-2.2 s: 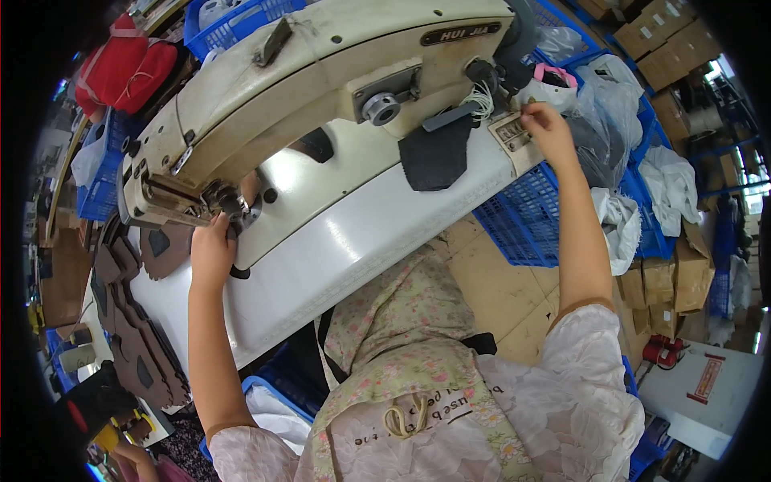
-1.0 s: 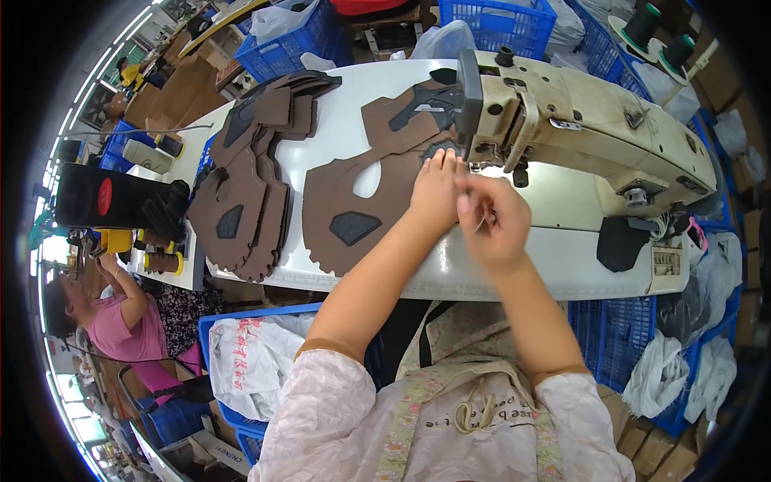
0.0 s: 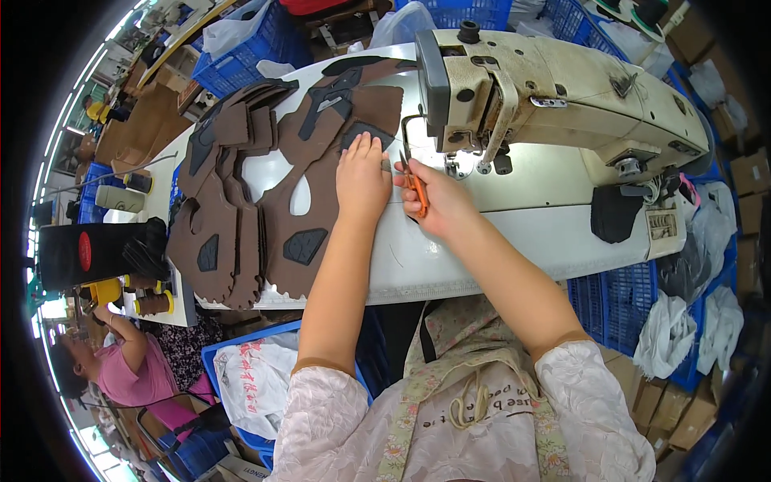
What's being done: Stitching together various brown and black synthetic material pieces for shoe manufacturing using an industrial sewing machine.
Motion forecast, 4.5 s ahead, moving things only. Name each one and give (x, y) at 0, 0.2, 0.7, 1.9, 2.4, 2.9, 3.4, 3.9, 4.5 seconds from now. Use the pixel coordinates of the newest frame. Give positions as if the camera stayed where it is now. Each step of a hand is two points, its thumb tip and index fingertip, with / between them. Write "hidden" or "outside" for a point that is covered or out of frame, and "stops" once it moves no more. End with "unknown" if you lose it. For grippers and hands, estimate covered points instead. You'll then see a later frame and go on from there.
brown and black shoe upper: (323, 163) (322, 164) (321, 160) (297, 179) (284, 178) (294, 170) (294, 170) (254, 117) (392, 327)
orange-handled scissors: (414, 183) (410, 180) (403, 173) (663, 231) stops
long black overlay piece: hidden hidden hidden hidden hidden (655, 177) (708, 180) (455, 172) (391, 256)
left hand: (383, 157)/(376, 140) (377, 165)/(377, 144) (380, 159)/(379, 144) (357, 165)/(354, 147) (356, 167)/(348, 159) (354, 166)/(349, 153) (346, 159)/(348, 144) (253, 184)/(252, 173) (420, 367)/(415, 337)
right hand: (411, 160)/(401, 167) (408, 153)/(393, 160) (398, 148)/(391, 153) (664, 163)/(671, 162) (645, 160)/(663, 158) (652, 161)/(671, 163) (697, 175)/(709, 192) (492, 203)/(485, 191) (466, 238)/(469, 244)

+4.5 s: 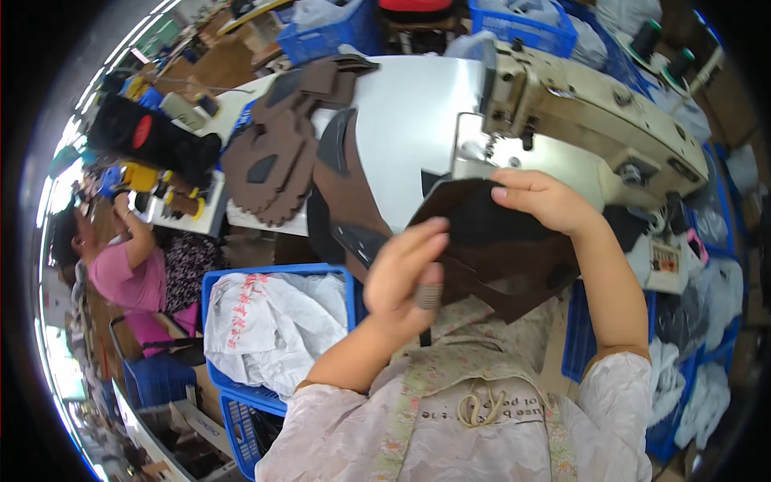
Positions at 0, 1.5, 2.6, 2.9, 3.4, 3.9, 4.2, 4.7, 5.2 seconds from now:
brown and black shoe upper: (416, 247) (494, 263) (483, 266) (481, 265) (482, 268) (483, 264) (480, 263) (479, 258) (479, 253)
long black overlay piece: (434, 184) hidden (502, 190) (503, 186) (503, 182) (504, 182) (503, 179) stops
left hand: (436, 265)/(440, 233) (473, 197)/(465, 176) (480, 198)/(488, 172) (481, 197)/(494, 175) unknown
right hand: (495, 181)/(495, 194) (555, 239)/(566, 255) (505, 217)/(510, 193) (503, 215)/(510, 192) (498, 215)/(509, 187) stops

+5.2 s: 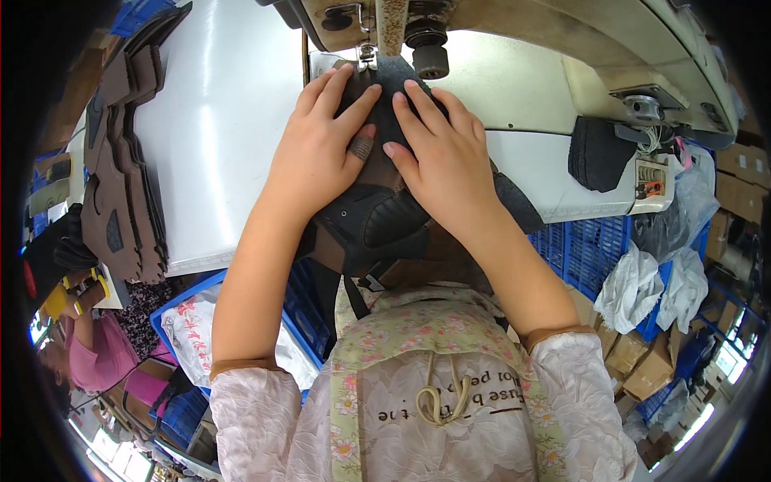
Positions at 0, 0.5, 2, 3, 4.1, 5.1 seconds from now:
brown and black shoe upper: (385, 229) (384, 228) (377, 229) (384, 230) (384, 220) (384, 204)
long black overlay piece: (395, 91) (393, 87) (392, 90) (410, 103) (407, 101) (406, 91)
left hand: (365, 126)/(379, 87) (364, 124)/(377, 84) (360, 122)/(375, 85) (361, 145)/(348, 97) (361, 130)/(349, 87) (351, 135)/(341, 89)

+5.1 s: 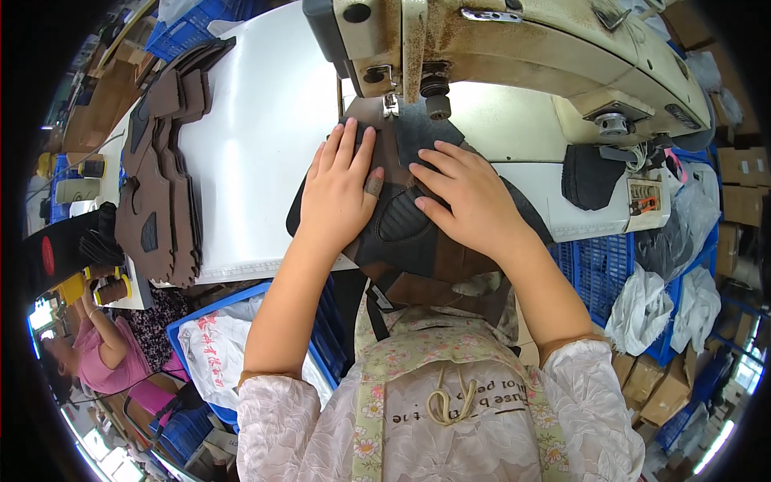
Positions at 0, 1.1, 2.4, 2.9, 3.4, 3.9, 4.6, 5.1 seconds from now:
brown and black shoe upper: (404, 229) (406, 211) (402, 184) (384, 182) (343, 169) (328, 164) (323, 164) (320, 158)
long black overlay piece: (422, 133) (414, 114) hidden hidden (446, 94) (449, 92) (451, 90) (456, 91)
left hand: (376, 170)/(368, 131) (373, 132)/(367, 98) (364, 115)/(358, 88) (315, 168)/(304, 134) (302, 109)/(309, 89) (420, 199)/(396, 134) (394, 185)/(400, 159) (401, 178)/(398, 164)
right hand: (423, 202)/(420, 169) (416, 169)/(415, 137) (412, 141)/(409, 113) (417, 149)/(417, 126) (392, 164)/(400, 127) (420, 137)/(400, 125) (417, 138)/(400, 128) (412, 143)/(404, 128)

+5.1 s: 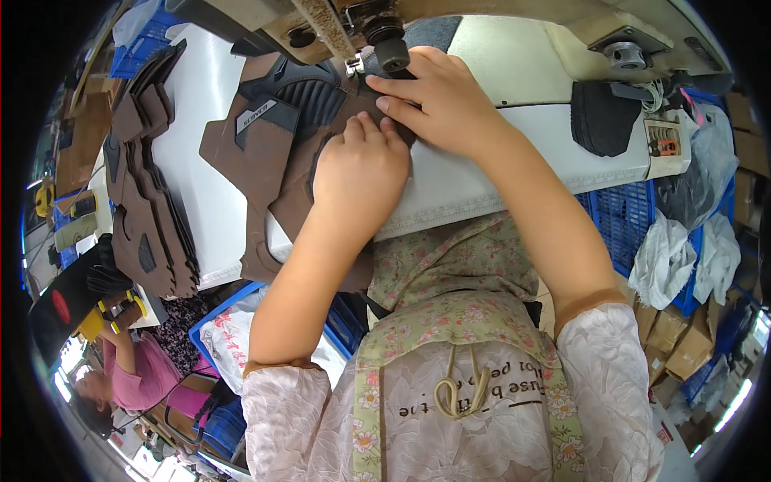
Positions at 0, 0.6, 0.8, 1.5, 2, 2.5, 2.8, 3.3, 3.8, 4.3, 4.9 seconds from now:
brown and black shoe upper: (289, 139) (291, 139) (292, 138) (296, 132) (295, 127) (297, 122) (298, 120) (302, 120) (302, 121) (305, 125) (291, 134)
left hand: (384, 142)/(378, 127) (383, 149)/(378, 122) (386, 147)/(382, 119) (394, 130)/(387, 107) (393, 120)/(386, 111) (394, 121)/(386, 108) (396, 121)/(386, 103) (400, 120)/(388, 93) (402, 121)/(388, 92) (388, 245)/(378, 183) (218, 269)/(230, 217)
right hand: (390, 101)/(377, 86) (389, 112)/(380, 83) (392, 110)/(382, 81) (395, 92)/(384, 69) (393, 85)/(393, 76) (395, 87)/(393, 75) (395, 84)/(380, 60) (397, 81)/(384, 60) (399, 81)/(386, 60) (398, 84)/(383, 61) (380, 86)/(379, 67)

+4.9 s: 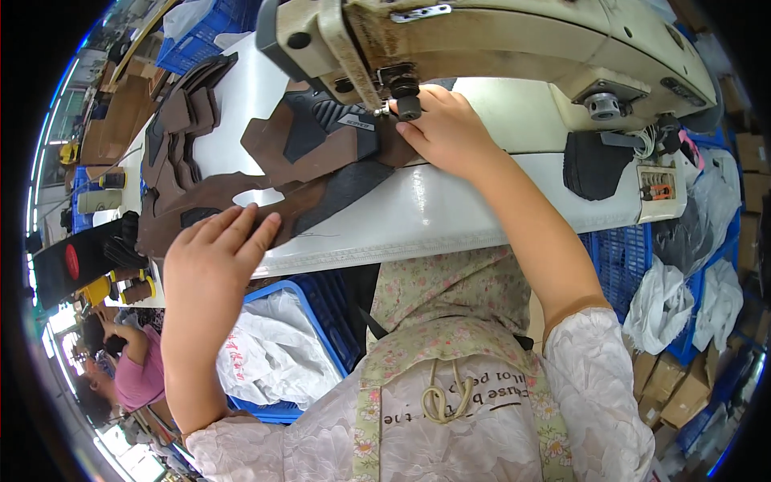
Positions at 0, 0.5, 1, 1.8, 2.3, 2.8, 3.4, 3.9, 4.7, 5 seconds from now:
brown and black shoe upper: (325, 157) (320, 150) (304, 133) (310, 126) (297, 130) (303, 130) (306, 121) stops
long black overlay piece: (440, 84) (450, 92) (439, 121) (436, 129) (431, 130) (437, 128) (417, 134) (436, 126) (427, 125) (425, 124)
left hand: (247, 253)/(266, 213) (237, 245)/(257, 215) (219, 218)/(232, 181) (358, 168)/(383, 135) (355, 169)/(380, 137) (358, 170)/(383, 135) (354, 154)/(377, 118) (348, 162)/(379, 127) (344, 161)/(372, 126) (346, 159)/(373, 124)
right hand: (402, 127)/(403, 110) (397, 141)/(398, 115) (393, 174)/(398, 134) (716, 141)/(716, 129) (720, 113)/(704, 115) unknown

